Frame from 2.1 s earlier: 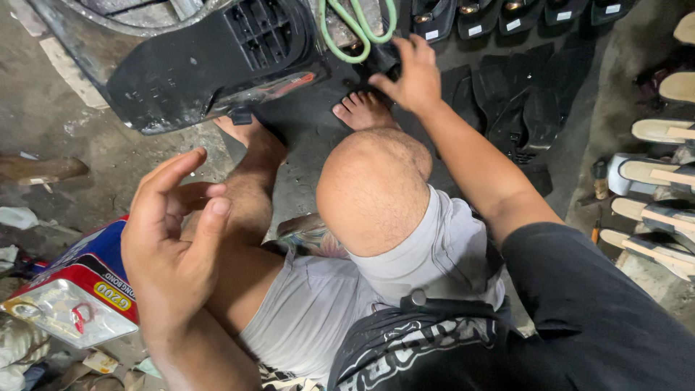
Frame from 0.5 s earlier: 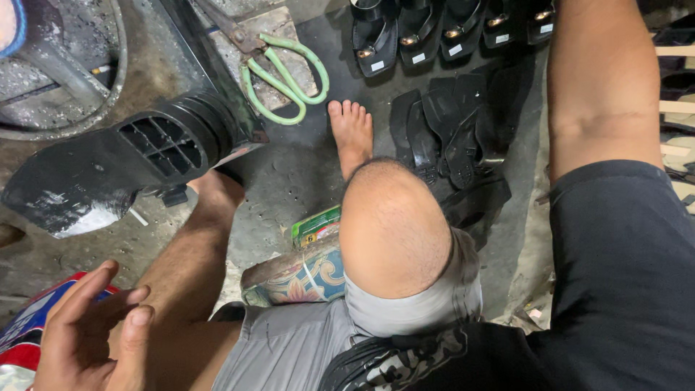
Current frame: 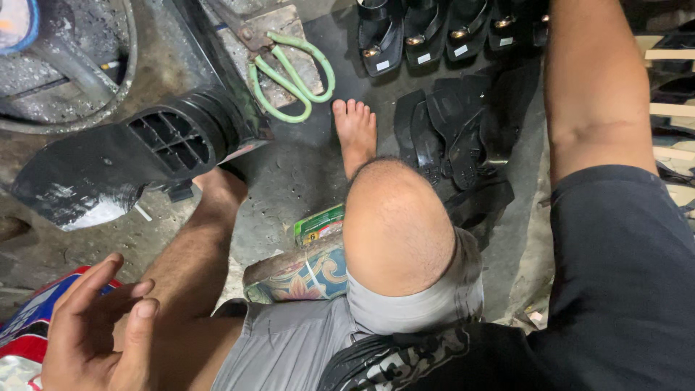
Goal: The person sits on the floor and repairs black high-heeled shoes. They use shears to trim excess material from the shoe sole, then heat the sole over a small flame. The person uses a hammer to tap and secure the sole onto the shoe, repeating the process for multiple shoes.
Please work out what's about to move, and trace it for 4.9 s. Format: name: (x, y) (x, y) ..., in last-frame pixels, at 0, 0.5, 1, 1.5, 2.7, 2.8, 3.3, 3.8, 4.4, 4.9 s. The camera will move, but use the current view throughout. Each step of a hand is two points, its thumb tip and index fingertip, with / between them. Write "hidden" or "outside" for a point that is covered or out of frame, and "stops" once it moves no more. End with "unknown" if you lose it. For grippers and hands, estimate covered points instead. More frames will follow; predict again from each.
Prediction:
green-handled shears: (271, 60) (271, 60) (271, 60) (271, 60) outside (378, 7) outside outside (432, 385) (432, 368)
black heeled shoe sole: (119, 161) (119, 161) (119, 161) (75, 141) outside outside outside outside outside outside
left hand: (148, 300)/(106, 271) (157, 311)/(117, 274) (147, 324)/(95, 291) (164, 188)/(21, 138) outside outside outside outside outside outside

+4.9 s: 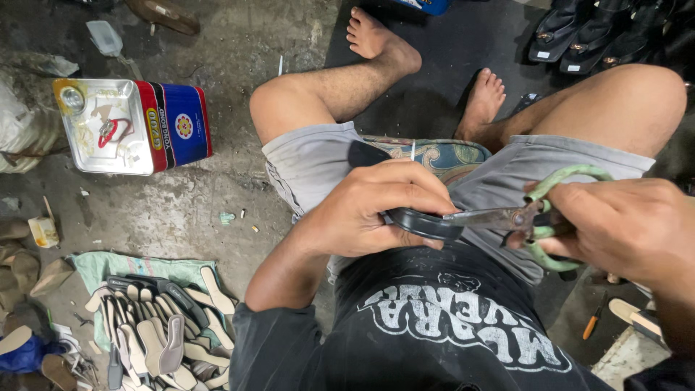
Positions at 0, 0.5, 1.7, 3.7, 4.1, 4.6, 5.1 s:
green-handled shears: (532, 218) (618, 178) (510, 204) hidden outside outside outside
black heeled shoe sole: (421, 224) (364, 165) (411, 183) (471, 112) (438, 6) outside outside
left hand: (439, 250)/(454, 207) (384, 186)/(370, 111) (424, 187)/(429, 166) (466, 125)/(484, 101) outside outside outside
right hand: (537, 241)/(548, 198) (588, 200)/(600, 151) (494, 227)/(511, 182) unknown

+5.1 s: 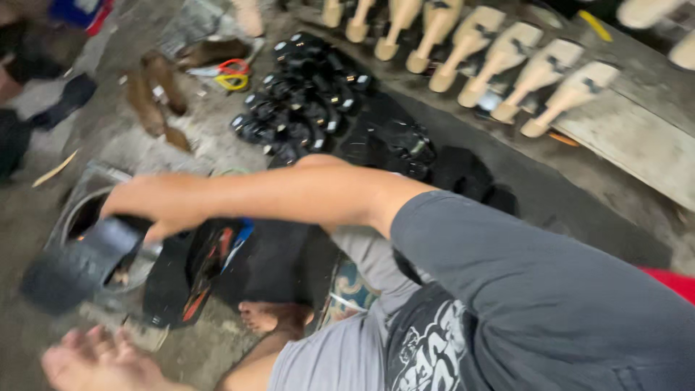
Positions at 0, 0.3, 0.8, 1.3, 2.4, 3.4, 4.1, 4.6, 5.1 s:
black heeled shoe sole: (87, 261) (92, 210) (111, 244) (131, 257) (143, 261) hidden (334, 190) stops
black sandal upper with tan underside: (570, 98) (570, 98) (570, 98) (570, 98) (570, 98) (138, 276) (20, 294) (87, 239) (87, 210)
left hand: (59, 351)/(41, 343) (95, 307)/(66, 317) (148, 283)/(110, 281) (154, 194)/(131, 190) (232, 283)/(228, 272) (135, 283)/(161, 220) (116, 327)/(93, 320) (200, 261)/(185, 256) (198, 264)/(174, 258)
right hand: (149, 247)/(98, 219) (150, 210)/(118, 182) (151, 229)/(107, 207) (149, 254)/(97, 237) (507, 98)/(529, 79) (284, 221)/(258, 217) (93, 249)/(62, 243) (96, 207)/(101, 190) (99, 181)/(84, 166)

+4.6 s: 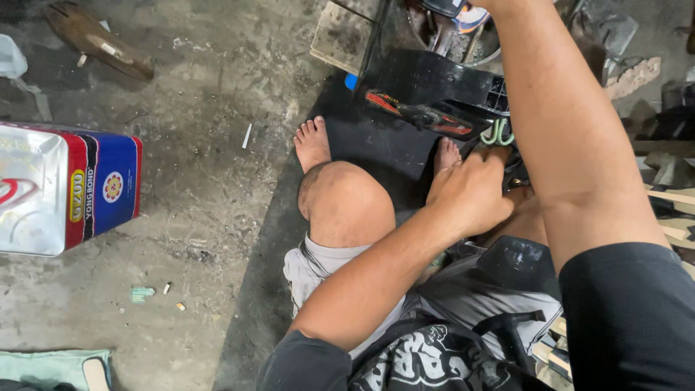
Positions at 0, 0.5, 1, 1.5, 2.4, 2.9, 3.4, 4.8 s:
black heeled shoe sole: (521, 266) (521, 266) (521, 266) (521, 266) (521, 266) (507, 280) (582, 353) (479, 358)
black sandal upper with tan underside: (451, 7) (511, 26) (522, 170) (504, 307) outside (500, 367) (500, 348) (468, 381)
left hand: (514, 196)/(496, 163) (518, 198)/(496, 153) (515, 153)/(472, 83) (539, 270)/(542, 222) (492, 326)/(493, 286) (482, 310)/(486, 269) (480, 310)/(494, 274) (537, 384)/(536, 335)
right hand: (467, 4)/(483, 7) (528, 29)/(548, 14) (582, 170)/(590, 140) (488, 333)/(478, 314) (548, 320)/(578, 291) (582, 307)/(590, 308) (605, 358)/(603, 335) (515, 373)/(522, 338)

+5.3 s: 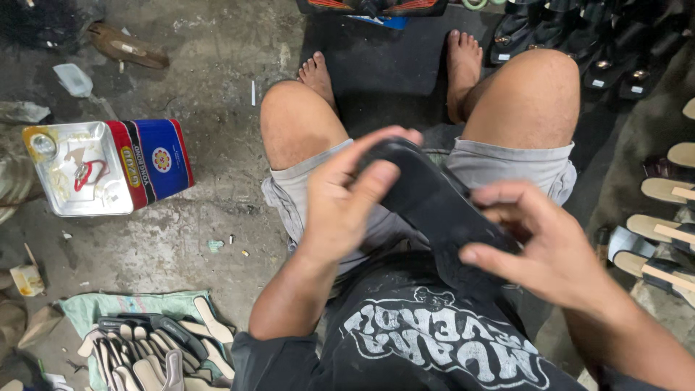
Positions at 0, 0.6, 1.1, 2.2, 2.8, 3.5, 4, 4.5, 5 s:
black heeled shoe sole: (440, 217) (511, 190) (465, 189) (467, 194) (486, 184) (480, 182) (499, 134) (537, 110) (444, 134)
black sandal upper with tan underside: (447, 190) (481, 152) (470, 145) (474, 175) (467, 164) (467, 166) (424, 171) (409, 128) (403, 143)
left hand: (391, 170)/(400, 137) (441, 238)/(427, 176) (458, 211)/(453, 196) (467, 196)/(470, 169) (438, 181)/(445, 159) (426, 179)/(424, 163) (387, 133)/(371, 113) (515, 209)/(501, 187) (456, 214)/(461, 204)
right hand: (474, 259)/(473, 202) (534, 156)/(546, 145) (504, 152)/(517, 137) (487, 192)/(497, 175) (499, 172)/(505, 164) (504, 193)/(510, 171) (514, 164)/(535, 128) (528, 147)/(541, 119) (486, 251)/(485, 219)

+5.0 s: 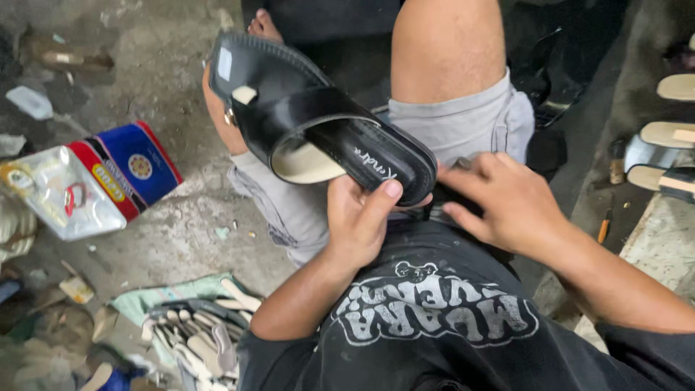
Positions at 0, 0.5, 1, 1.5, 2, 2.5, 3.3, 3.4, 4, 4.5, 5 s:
black heeled shoe sole: (342, 103) (374, 140) (376, 143) (387, 142) (388, 144) (398, 156) (396, 159) (396, 161) (395, 163) (423, 176) (358, 210)
black sandal upper with tan underside: (315, 122) (340, 137) (342, 139) (351, 138) (350, 137) (356, 140) (359, 146) (357, 150) (361, 154) (404, 153) (353, 261)
black hammer: (462, 195) (492, 212) (485, 212) (489, 206) (485, 194) (481, 193) (485, 175) (481, 174) (478, 170) (540, 131) (501, 213)
left hand: (397, 183)/(406, 166) (417, 214)/(408, 186) (422, 216)/(417, 196) (419, 212)/(409, 189) (419, 214)/(415, 200) (416, 211)/(411, 198) (406, 213)/(410, 200) (408, 217)/(410, 204) (406, 218)/(416, 204) (368, 231)/(352, 179) (371, 245)/(350, 171)
right hand: (455, 203)/(444, 169) (460, 211)/(461, 195) (446, 212)/(442, 200) (447, 212)/(439, 200) (450, 208)/(435, 196) (448, 210)/(433, 198) (448, 202)/(433, 194) (448, 204)/(432, 198) (447, 204)/(431, 198) (522, 144)/(518, 133) (460, 212)/(455, 198)

